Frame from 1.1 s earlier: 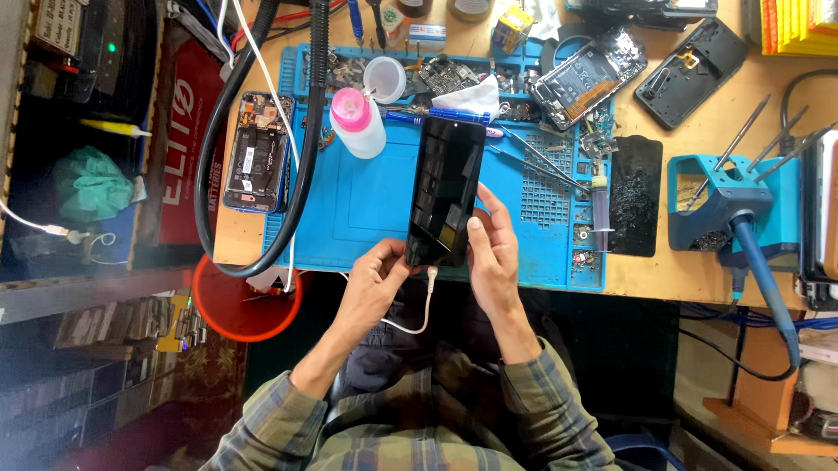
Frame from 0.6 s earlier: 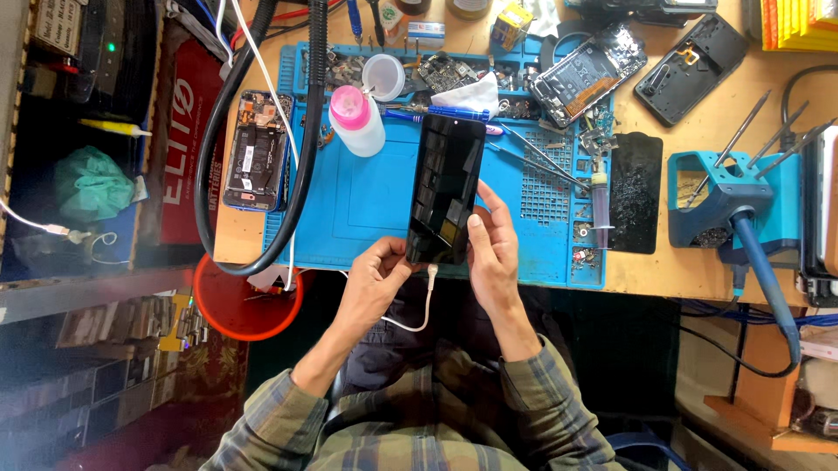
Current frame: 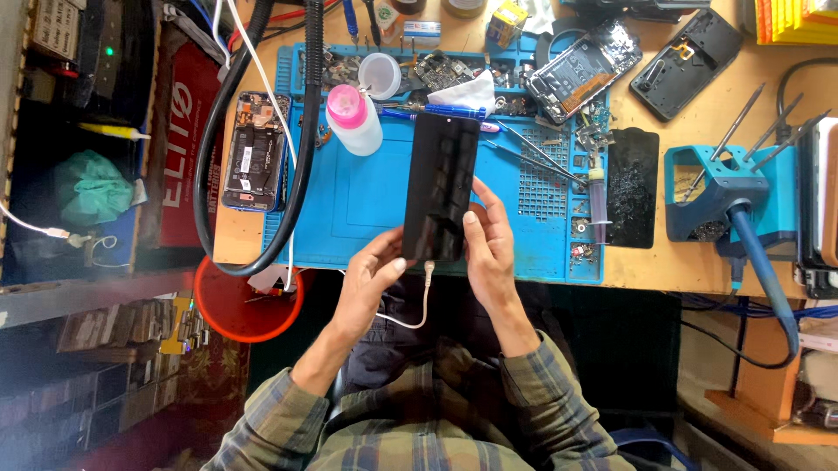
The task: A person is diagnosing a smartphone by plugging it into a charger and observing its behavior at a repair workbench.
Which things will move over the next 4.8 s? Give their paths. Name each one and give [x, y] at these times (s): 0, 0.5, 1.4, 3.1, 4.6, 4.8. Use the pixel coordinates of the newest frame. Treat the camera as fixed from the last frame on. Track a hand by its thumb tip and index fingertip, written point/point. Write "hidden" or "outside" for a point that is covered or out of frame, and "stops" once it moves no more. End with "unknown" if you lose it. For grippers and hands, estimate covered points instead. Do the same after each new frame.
black smartphone with white charging cable: [440, 187] [428, 196] [419, 212] [358, 228] [436, 194] [437, 195]
left hand: [408, 263]/[416, 228] [425, 268]/[417, 235] [423, 273]/[390, 205] [308, 239]/[401, 219] [420, 272]/[410, 226] [420, 272]/[410, 227]
right hand: [473, 217]/[475, 182] [466, 220]/[464, 184] [457, 241]/[457, 203] unknown

